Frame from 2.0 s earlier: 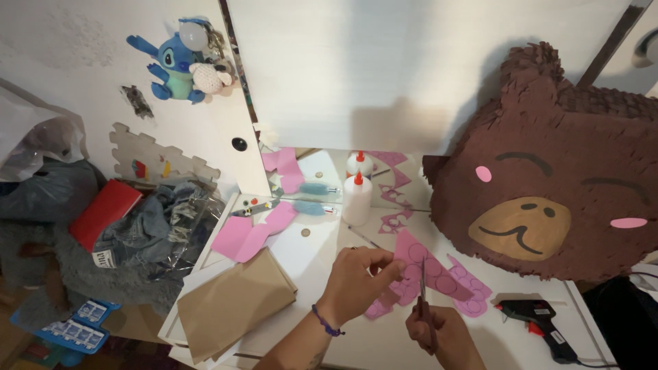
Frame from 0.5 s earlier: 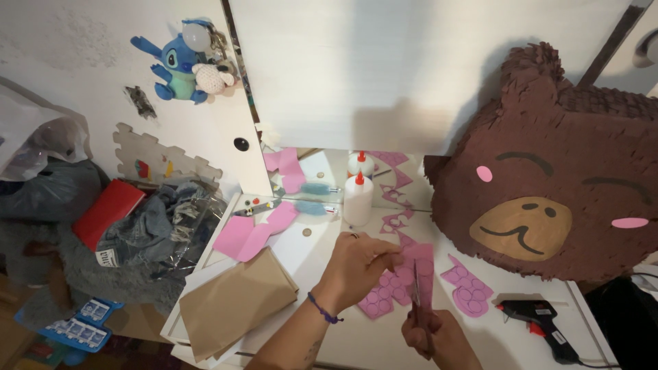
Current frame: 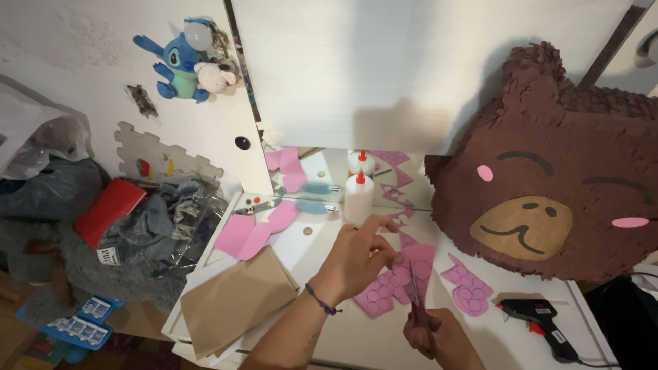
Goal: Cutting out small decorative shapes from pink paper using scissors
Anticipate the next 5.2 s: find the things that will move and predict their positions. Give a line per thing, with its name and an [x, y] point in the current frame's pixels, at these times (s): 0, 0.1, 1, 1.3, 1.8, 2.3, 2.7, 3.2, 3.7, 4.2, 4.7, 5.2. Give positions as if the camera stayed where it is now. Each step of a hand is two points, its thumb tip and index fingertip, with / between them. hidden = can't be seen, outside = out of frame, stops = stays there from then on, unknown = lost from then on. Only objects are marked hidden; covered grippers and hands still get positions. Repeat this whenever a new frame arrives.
pink paper strip with traced circles: [417, 267] [418, 267] [429, 266] [430, 265] [429, 265] [426, 266] [431, 266] [431, 271] [430, 273] [432, 279] stops
left hand: [390, 251]/[397, 233] [387, 249]/[396, 233] [415, 268]/[394, 288] [416, 266]/[396, 285] [408, 260]/[392, 273] [401, 257]/[395, 273] [414, 265]/[393, 285] [416, 266]/[402, 289] [410, 264]/[398, 289] [410, 267]/[389, 284] [411, 264]/[396, 282] [406, 261]/[398, 281]
right hand: [408, 335]/[420, 342] [416, 342]/[418, 341] [419, 330]/[431, 346] [424, 331]/[429, 336] [422, 330]/[430, 339] [422, 336]/[426, 337] [421, 335]/[420, 335] [421, 336]/[422, 336] [420, 337]/[421, 337] [420, 337]/[424, 341] [420, 336]/[422, 337] [422, 331]/[428, 337]

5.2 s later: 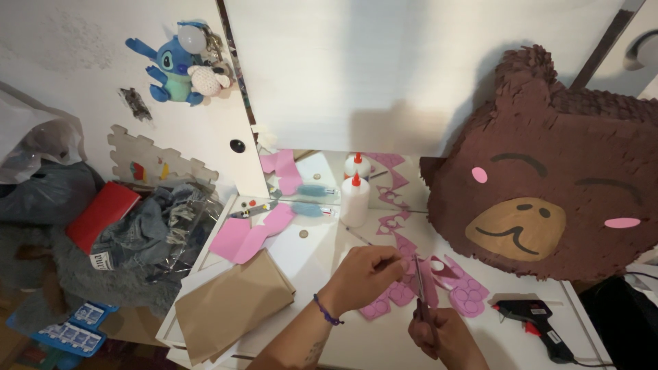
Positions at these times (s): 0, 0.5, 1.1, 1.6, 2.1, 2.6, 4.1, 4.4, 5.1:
scissors with dark handles: [422, 298] [421, 299] [426, 302] [428, 304] [443, 319] [426, 315] [305, 208] [352, 223] [451, 264]
pink paper strip with traced circles: [429, 282] [430, 282] [430, 285] [431, 292] [431, 292] [428, 293] [227, 282] [267, 277] [395, 270]
thin dark pencil: [363, 238] [363, 238] [363, 238] [363, 238] [363, 238] [363, 238] [283, 208] [288, 209] [307, 216]
small pink paper circle: hidden [410, 272] [415, 269] [415, 270] [364, 258] stops
left hand: [402, 263]/[394, 282] [408, 267]/[385, 281] [410, 266]/[389, 275] [413, 267]/[389, 274] [367, 259]/[348, 240] [408, 296]/[391, 296] [223, 294]/[205, 274] [269, 287]/[245, 264] [384, 265]/[382, 233]
right hand: [419, 332]/[425, 338] [415, 333]/[423, 340] [422, 329]/[431, 340] [422, 328]/[423, 339] [434, 336]/[436, 348] [423, 340]/[417, 337] [305, 223]/[308, 202] [334, 236]/[348, 232] [427, 270]/[448, 263]

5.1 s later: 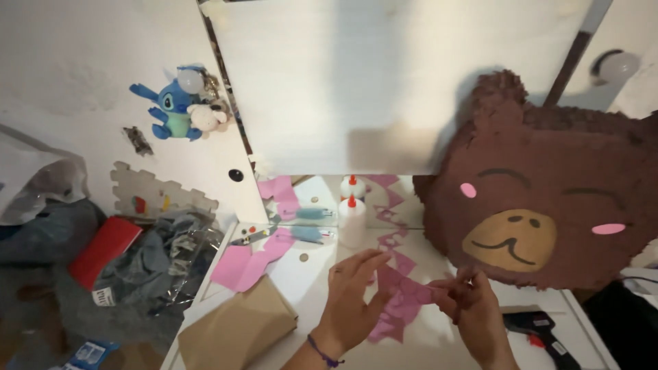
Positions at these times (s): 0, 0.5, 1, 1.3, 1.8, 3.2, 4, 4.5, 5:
scissors with dark handles: [463, 285] [451, 323] [429, 329] [429, 329] [431, 327] [427, 321] stops
pink paper strip with traced circles: [406, 293] [414, 298] [416, 299] [417, 300] [417, 300] [408, 304] [407, 296] [396, 287] [392, 283]
left hand: [394, 287]/[390, 256] [404, 284]/[406, 287] [411, 289]/[413, 293] [410, 291]/[412, 293] [411, 294]/[413, 296] [404, 286]/[399, 280] [399, 287]/[387, 317] [404, 295]/[401, 301] [402, 290]/[402, 295]
right hand: [439, 292]/[459, 284] [433, 332]/[432, 330] [406, 340]/[416, 348] [411, 336]/[420, 356] [415, 341]/[428, 357] [420, 352]/[426, 360] [411, 349]/[419, 356] [412, 350]/[410, 352] [412, 350]/[418, 357]

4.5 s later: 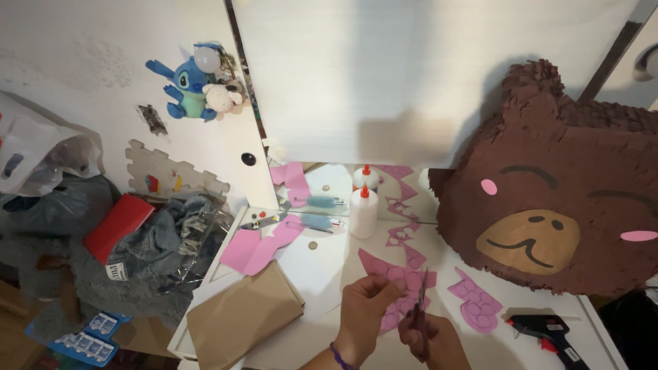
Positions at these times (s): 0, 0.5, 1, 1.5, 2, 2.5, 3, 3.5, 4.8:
pink paper strip with traced circles: [396, 275] [392, 271] [389, 261] [391, 256] [394, 252] [401, 252] [402, 251] [408, 252] [419, 262]
left hand: [403, 284]/[401, 290] [402, 279]/[401, 284] [397, 271]/[399, 272] [398, 269]/[399, 270] [397, 265]/[394, 258] [402, 269]/[399, 261] [402, 267]/[399, 256] [402, 281]/[388, 296] [396, 277]/[393, 290]
right hand: [408, 337]/[405, 339] [408, 338]/[414, 345] [409, 343]/[414, 349] [404, 339]/[412, 348] [406, 344]/[414, 351] [409, 347]/[410, 348] [402, 340]/[415, 351] stops

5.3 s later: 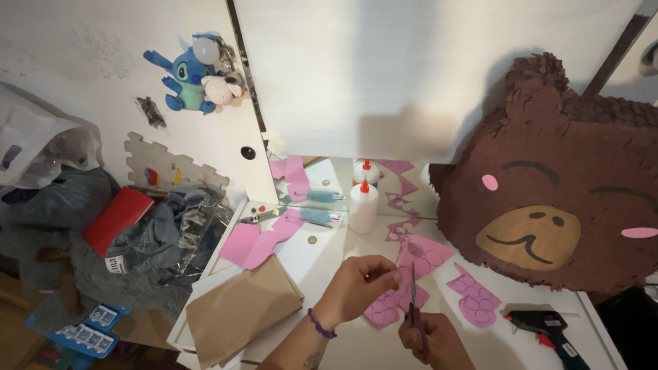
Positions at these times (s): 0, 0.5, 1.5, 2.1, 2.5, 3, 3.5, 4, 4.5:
pink paper strip with traced circles: [423, 257] [429, 263] [434, 270] [434, 274] [438, 282] [441, 290] stops
right hand: [406, 342]/[413, 342] [407, 339]/[416, 345] [411, 335]/[413, 341] [413, 341]/[422, 342] [424, 336]/[411, 357] [409, 334]/[401, 335] [412, 339]/[417, 344] [412, 340]/[417, 339] [408, 333]/[420, 332]

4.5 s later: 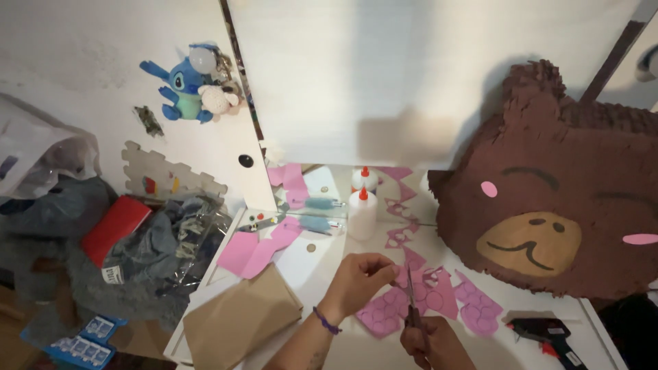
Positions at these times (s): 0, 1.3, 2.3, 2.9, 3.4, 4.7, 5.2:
scissors with dark handles: [412, 306] [414, 302] [426, 307] [436, 312] [441, 309] [470, 302] [440, 335]
pink paper strip with traced circles: [439, 293] [439, 293] [439, 293] [439, 293] [439, 293] [413, 288] [404, 282]
small pink paper circle: [401, 274] [400, 266] [401, 264] [375, 269] [375, 269] hidden hidden
left hand: [398, 268]/[398, 280] [399, 266]/[395, 280] [403, 261]/[403, 276] [370, 258]/[363, 260] [386, 287]/[384, 305] [407, 283]/[409, 276] [391, 274]/[391, 266]
right hand: [409, 341]/[421, 340] [405, 322]/[417, 335] [421, 332]/[429, 344] [428, 321]/[442, 304] [432, 325]/[450, 298] [437, 318]/[453, 286] [431, 369]/[437, 368]

